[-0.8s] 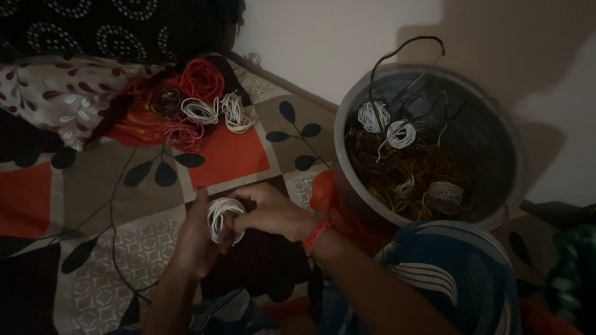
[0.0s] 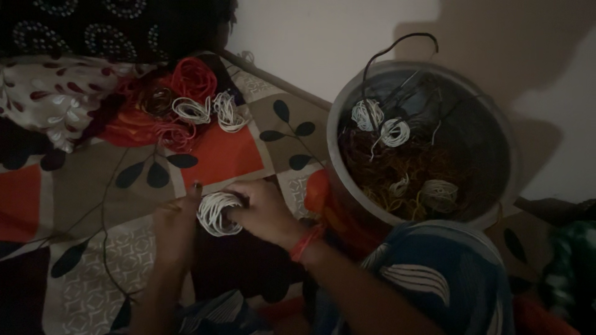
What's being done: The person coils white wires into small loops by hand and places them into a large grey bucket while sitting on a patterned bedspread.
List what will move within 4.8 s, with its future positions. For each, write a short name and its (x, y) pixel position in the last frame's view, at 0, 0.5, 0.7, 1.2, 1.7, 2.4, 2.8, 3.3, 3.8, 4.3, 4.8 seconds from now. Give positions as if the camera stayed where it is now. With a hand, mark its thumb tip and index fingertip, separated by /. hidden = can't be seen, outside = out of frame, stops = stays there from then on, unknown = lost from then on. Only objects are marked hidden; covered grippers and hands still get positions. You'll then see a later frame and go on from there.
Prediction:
coil of white wire: (220, 214) (225, 206) (226, 207) (224, 217) (222, 215) (218, 217) (223, 217) (235, 217) (242, 216) (246, 211) (237, 208)
left hand: (196, 186)/(203, 217) (233, 199)/(217, 188) (230, 199)/(218, 193) (222, 200)/(220, 198) (217, 195)/(216, 195) (214, 193)/(214, 197) (220, 191)/(225, 196) (235, 199)/(231, 189) (243, 203)/(232, 183) (241, 202)/(243, 186) (232, 197)/(235, 192)
right hand: (224, 212)/(215, 194) (232, 201)/(231, 193) (233, 205)/(227, 192) (231, 222)/(227, 205) (227, 210)/(220, 191) (226, 206)/(229, 205) (246, 183)/(247, 187) (250, 177)/(247, 181) (248, 182)/(244, 185) (253, 184)/(246, 187) (245, 203)/(256, 167)

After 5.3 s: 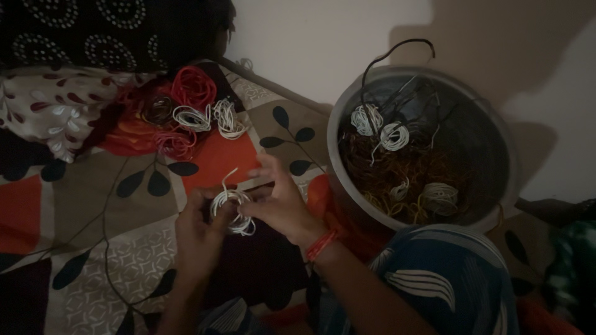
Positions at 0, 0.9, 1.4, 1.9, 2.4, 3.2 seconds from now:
left hand: (231, 202)/(226, 194) (224, 206)/(228, 182) (225, 206)/(229, 196) (220, 200)/(233, 199) (222, 201)/(233, 197) (212, 194)/(226, 192)
right hand: (241, 209)/(258, 156) (238, 207)/(239, 165) (240, 206)/(242, 176) (239, 206)/(242, 173) (239, 207)/(240, 175) (235, 197)/(241, 178)

